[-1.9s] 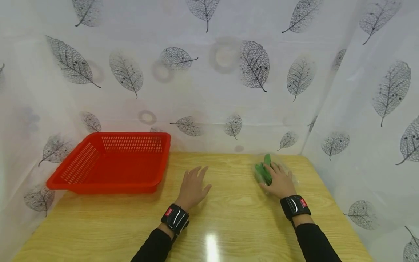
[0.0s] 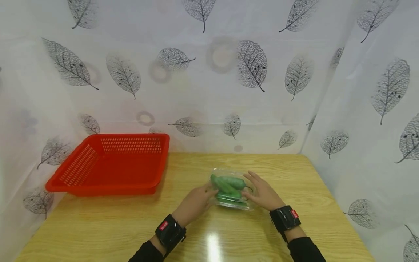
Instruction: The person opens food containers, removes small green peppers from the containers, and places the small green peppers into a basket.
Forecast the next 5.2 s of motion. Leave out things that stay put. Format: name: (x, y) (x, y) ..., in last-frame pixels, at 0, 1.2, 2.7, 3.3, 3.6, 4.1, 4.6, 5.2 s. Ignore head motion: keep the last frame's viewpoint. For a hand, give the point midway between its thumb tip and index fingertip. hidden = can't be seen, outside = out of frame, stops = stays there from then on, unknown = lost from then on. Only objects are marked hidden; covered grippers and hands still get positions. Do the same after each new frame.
clear plastic clamshell container of green peppers: (230, 190) (219, 194) (216, 190) (220, 189) stops
left hand: (215, 198) (204, 184) (204, 195) (201, 179) (202, 178) (200, 193) (195, 194) (198, 201)
right hand: (243, 184) (237, 200) (231, 179) (239, 195) (240, 199) (213, 198) (198, 203) (200, 203)

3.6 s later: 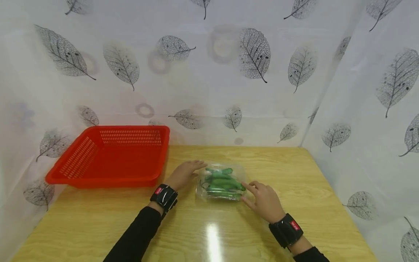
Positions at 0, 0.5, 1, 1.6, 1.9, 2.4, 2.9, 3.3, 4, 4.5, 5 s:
left hand: (203, 171) (200, 186) (195, 188) (198, 194) (199, 195) (200, 194) (201, 193) (203, 195) stops
right hand: (241, 192) (214, 192) (199, 196) (201, 196) (202, 196) (202, 196) (202, 197) (201, 197) (202, 198) stops

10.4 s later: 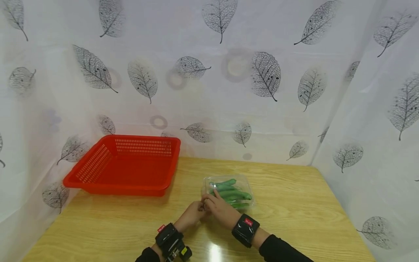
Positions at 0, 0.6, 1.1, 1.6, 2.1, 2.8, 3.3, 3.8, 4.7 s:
right hand: (207, 208) (209, 211) (208, 208) (208, 206) (209, 200) (214, 202) (229, 200) (237, 200) (240, 199)

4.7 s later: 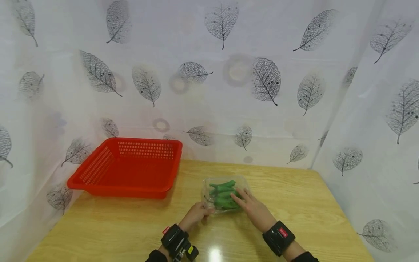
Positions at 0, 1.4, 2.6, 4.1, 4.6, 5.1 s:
left hand: (212, 212) (211, 213) (211, 212) (209, 217) (206, 216) (210, 200)
right hand: (241, 201) (239, 198) (242, 161) (245, 182) (252, 179) (255, 203)

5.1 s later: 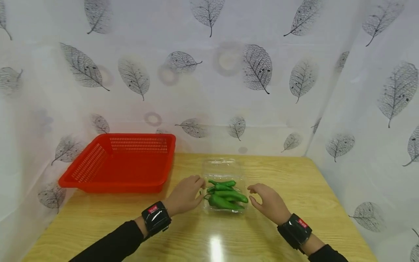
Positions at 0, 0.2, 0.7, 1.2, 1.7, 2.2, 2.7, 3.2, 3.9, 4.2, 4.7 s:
left hand: (203, 193) (210, 189) (222, 188) (228, 187) (227, 189) (224, 189) (224, 190) (221, 190) (222, 193) (224, 192) (226, 191)
right hand: (248, 194) (246, 203) (241, 212) (237, 214) (239, 208) (245, 181) (241, 185) stops

